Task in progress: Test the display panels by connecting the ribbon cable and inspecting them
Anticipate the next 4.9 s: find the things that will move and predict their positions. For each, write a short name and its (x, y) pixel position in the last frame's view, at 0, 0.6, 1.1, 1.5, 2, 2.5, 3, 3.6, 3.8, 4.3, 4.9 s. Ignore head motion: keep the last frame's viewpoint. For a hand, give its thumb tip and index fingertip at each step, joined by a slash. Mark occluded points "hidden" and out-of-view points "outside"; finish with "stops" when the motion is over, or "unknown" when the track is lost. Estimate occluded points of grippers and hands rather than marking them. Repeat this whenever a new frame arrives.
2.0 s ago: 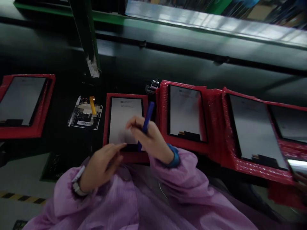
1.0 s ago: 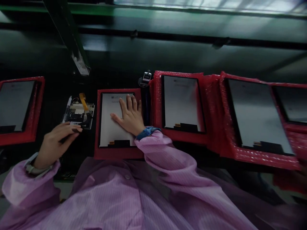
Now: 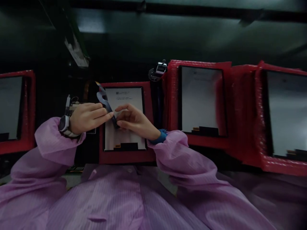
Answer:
black and orange ribbon cable: (103, 100) (103, 111) (107, 107) (109, 106) (111, 106) (113, 108) (112, 106) (116, 107) (115, 108) stops
left hand: (109, 114)/(112, 117) (98, 99)/(102, 91) (98, 97)/(101, 91) (85, 91)/(89, 80) (118, 153)/(118, 149) (119, 151)/(121, 147) (118, 149)/(120, 146) (119, 151)/(119, 151) (118, 153)/(120, 152) stops
right hand: (117, 125)/(117, 112) (121, 136)/(114, 133) (120, 136)/(121, 136) (115, 138)/(121, 141) (119, 138)/(124, 138) (118, 137)/(125, 137) (119, 134)/(125, 134) (121, 134)/(126, 133) (121, 136)/(126, 134) (121, 137)/(126, 136) (122, 137)/(127, 136)

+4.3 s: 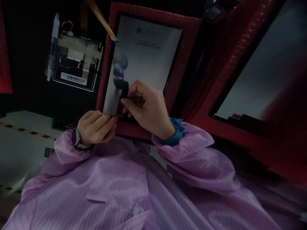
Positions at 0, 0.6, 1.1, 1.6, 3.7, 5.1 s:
black and orange ribbon cable: (121, 61) (120, 58) (126, 56) (122, 63) (86, 48) (91, 60)
left hand: (114, 122)/(117, 119) (114, 123)/(118, 120) (114, 123)/(119, 116) (115, 127)/(122, 117) (99, 105)/(118, 99) unknown
right hand: (122, 101)/(129, 101) (123, 101)/(131, 102) (124, 97)/(135, 98) (123, 101)/(133, 101) (99, 86)/(109, 86) unknown

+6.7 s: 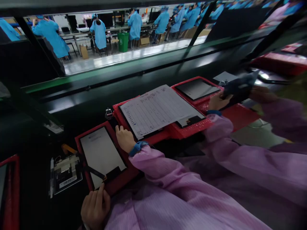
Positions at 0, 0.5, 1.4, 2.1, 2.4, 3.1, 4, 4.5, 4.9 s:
blue pen: hidden (128, 197) (206, 140) (148, 148) (176, 128) (158, 118) (170, 119) (166, 118) (165, 119)
paper log sheet: (158, 111) (158, 111) (158, 111) (150, 113) (148, 115) (142, 120) (142, 120) (139, 122) (138, 123)
left hand: (102, 189)/(104, 182) (112, 196)/(110, 183) (133, 195)/(133, 216) (133, 153)/(133, 156) (136, 152)/(138, 154) (126, 152)/(130, 153) (131, 153)/(134, 154) stops
right hand: (120, 133)/(117, 126) (133, 199)/(120, 200) (196, 138)/(183, 144) (140, 146)/(136, 138) (168, 124)/(161, 113) (145, 118)/(144, 116) (155, 115)/(159, 114) (151, 117)/(151, 116) (151, 117)/(151, 117)

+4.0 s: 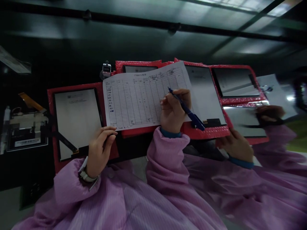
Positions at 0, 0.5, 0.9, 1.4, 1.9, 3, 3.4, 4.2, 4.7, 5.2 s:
blue pen: (186, 109) (179, 105) (178, 105) (177, 105) (182, 104) (168, 85) (167, 86) (110, 204) hidden (158, 89)
paper log sheet: (146, 97) (142, 98) (140, 100) (140, 100) (140, 100) (140, 100) (140, 100) (142, 101) (142, 103) (137, 99)
left hand: (113, 135)/(117, 135) (110, 135)/(114, 135) (112, 136)/(116, 136) (112, 136)/(116, 136) (112, 134)/(115, 134) (111, 135)/(114, 134) (114, 137)/(117, 137) (129, 136)/(130, 137) (124, 137)/(129, 134) (117, 130)/(119, 132)
right hand: (168, 95)/(174, 96) (160, 96)/(160, 95) (159, 96)/(159, 96) (159, 96)/(158, 96) (164, 91)/(163, 93) (148, 76)/(150, 80) (148, 79)/(150, 83) (94, 199)/(79, 199) unknown

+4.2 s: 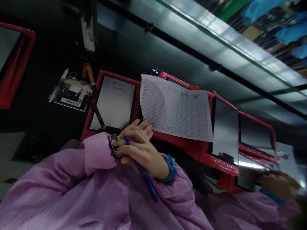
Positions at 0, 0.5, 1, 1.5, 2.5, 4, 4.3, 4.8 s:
blue pen: (141, 169) (278, 168) (194, 104) (204, 99) hidden (174, 130) (172, 140) (181, 150)
left hand: (149, 134)/(150, 134) (148, 131)/(151, 130) (148, 122)/(146, 125) (148, 123)/(146, 126) (149, 122)/(146, 125) (150, 130)/(151, 126) (150, 126)/(147, 122) (149, 135)/(145, 139)
right hand: (124, 161)/(113, 155) (275, 141)/(253, 129) (189, 88)/(190, 88) (187, 89)/(189, 92) unknown

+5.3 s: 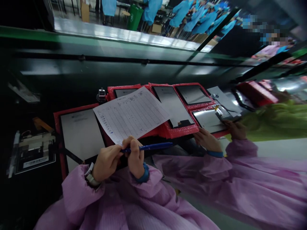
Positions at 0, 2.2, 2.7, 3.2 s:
blue pen: (147, 148) (112, 128) stops
paper log sheet: (131, 115) outside outside hidden
right hand: (134, 143)/(123, 150) outside outside (259, 131)/(251, 119)

